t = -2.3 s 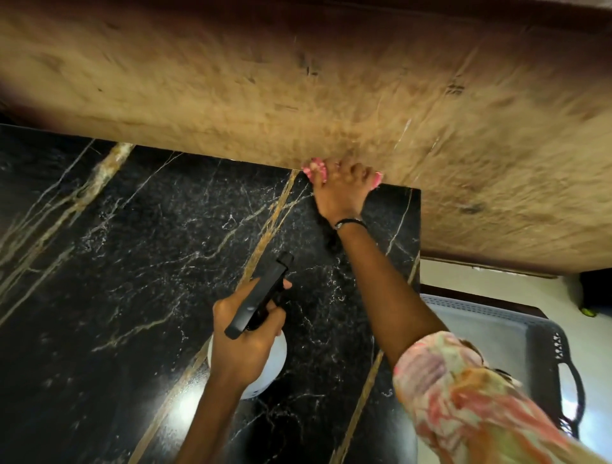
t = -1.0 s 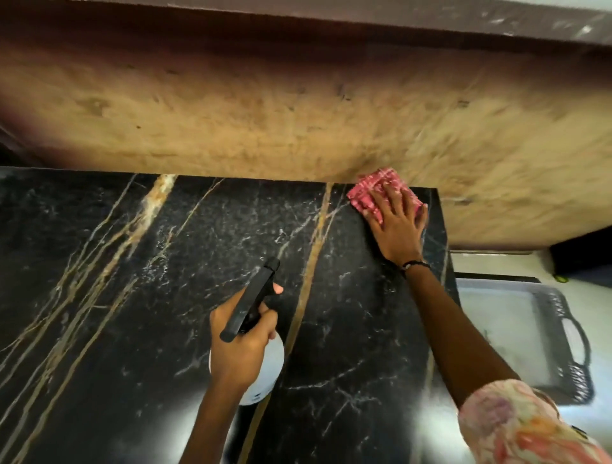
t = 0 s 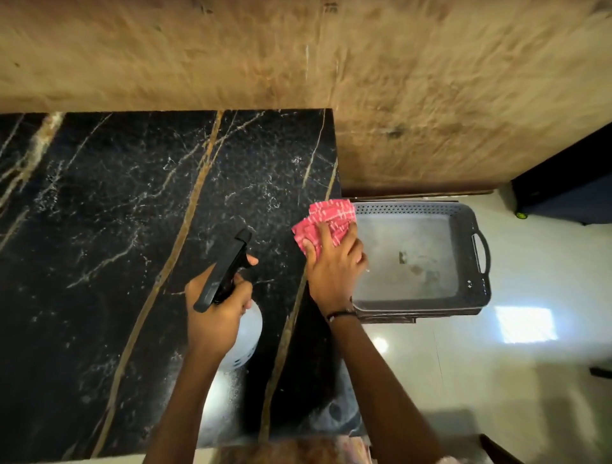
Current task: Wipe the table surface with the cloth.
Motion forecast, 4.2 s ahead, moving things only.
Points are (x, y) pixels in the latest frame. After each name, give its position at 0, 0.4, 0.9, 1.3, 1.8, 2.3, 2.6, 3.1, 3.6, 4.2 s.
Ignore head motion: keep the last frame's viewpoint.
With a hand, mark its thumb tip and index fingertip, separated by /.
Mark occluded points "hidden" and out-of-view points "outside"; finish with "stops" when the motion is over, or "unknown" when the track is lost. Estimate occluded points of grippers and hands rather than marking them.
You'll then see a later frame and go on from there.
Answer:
white spray bottle with black trigger: (229, 308) (241, 378) outside outside outside outside outside outside outside outside
pink checked cloth: (324, 225) (327, 259) (331, 398) (337, 341) (326, 406) (249, 415) (303, 411) (196, 416) (24, 438) outside
left hand: (244, 281)/(257, 260) (261, 346)/(276, 326) outside outside outside outside outside outside outside outside
right hand: (310, 243)/(325, 229) (314, 281)/(327, 262) (314, 435)/(329, 402) (324, 362)/(341, 338) (326, 435)/(322, 409) (266, 440)/(220, 433) (328, 435)/(286, 427) (226, 450)/(173, 440) outside outside

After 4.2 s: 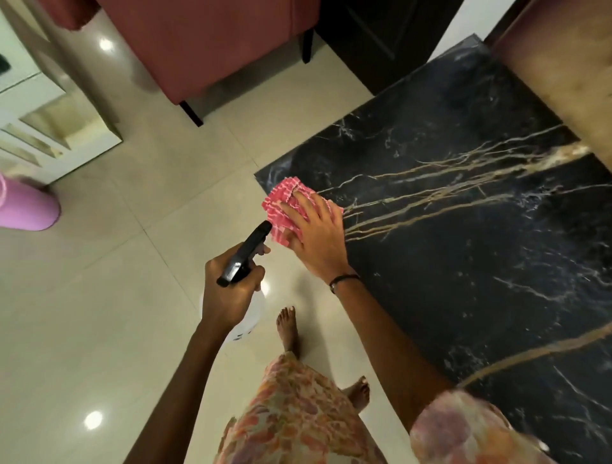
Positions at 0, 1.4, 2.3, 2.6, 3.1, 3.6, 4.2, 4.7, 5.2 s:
white spray bottle with black trigger: (239, 289) (214, 230) (274, 140) (311, 116) (357, 70) (359, 57) (381, 62) (385, 91) (361, 160)
pink checked cloth: (296, 209) (282, 176) (381, 101) (346, 128) (444, 54) (475, 45) (552, 114) (453, 104) (474, 254)
left hand: (257, 274)/(271, 256) (229, 215)/(239, 203) (288, 127)/(299, 111) (327, 104)/(340, 90) (374, 60)/(387, 50) (378, 45)/(388, 40) (405, 52)/(415, 48) (406, 82)/(421, 76) (385, 152)/(404, 143)
right hand: (286, 228)/(290, 202) (266, 204)/(271, 171) (357, 108)/(371, 96) (329, 131)/(337, 119) (429, 56)/(444, 51) (460, 34)/(476, 36) (541, 110)/(563, 116) (439, 113)/(447, 101) (448, 244)/(470, 245)

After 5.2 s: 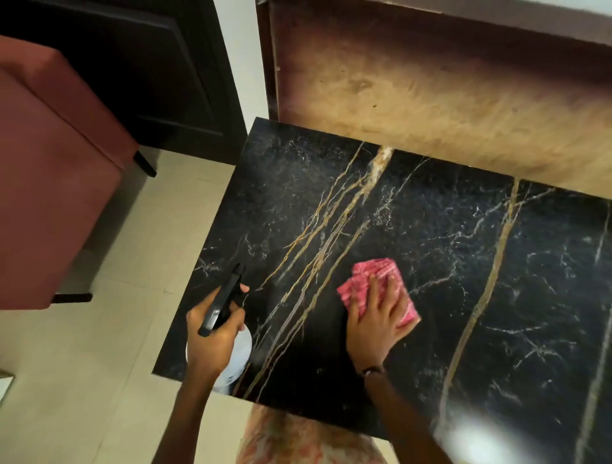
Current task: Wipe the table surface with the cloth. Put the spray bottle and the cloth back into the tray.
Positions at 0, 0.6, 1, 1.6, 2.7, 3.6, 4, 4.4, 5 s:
white spray bottle with black trigger: (224, 335) (201, 410) (163, 398) (164, 375) (228, 346) outside outside outside outside
pink checked cloth: (377, 290) (308, 367) (271, 313) (244, 357) stops
left hand: (240, 307)/(249, 289) (216, 376)/(222, 379) (182, 356)/(182, 344) (178, 348)/(159, 332) (241, 364)/(222, 330) outside outside outside outside
right hand: (353, 300)/(370, 281) (304, 400)/(300, 364) (234, 333)/(267, 298) (257, 364)/(270, 331) (220, 378)/(246, 323) outside outside outside outside

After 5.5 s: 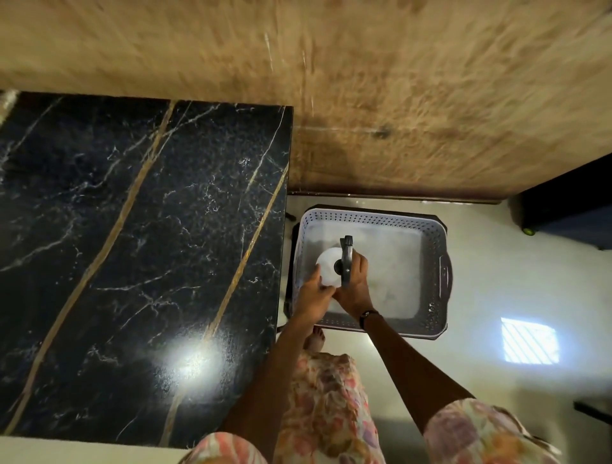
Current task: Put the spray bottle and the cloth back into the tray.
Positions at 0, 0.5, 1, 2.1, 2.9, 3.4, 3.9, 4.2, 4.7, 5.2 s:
pink checked cloth: outside outside outside outside outside outside outside (143, 283) (401, 313) (402, 281)
left hand: (334, 287)/(322, 263) (294, 289)/(297, 264) outside outside outside outside outside (106, 282)/(123, 271) (390, 338)/(385, 320) (385, 303)/(382, 298)
right hand: (321, 287)/(347, 255) (379, 272)/(384, 254) (39, 290)/(17, 276) outside outside outside outside (147, 291)/(158, 272) (420, 320)/(413, 305) (425, 299)/(424, 290)

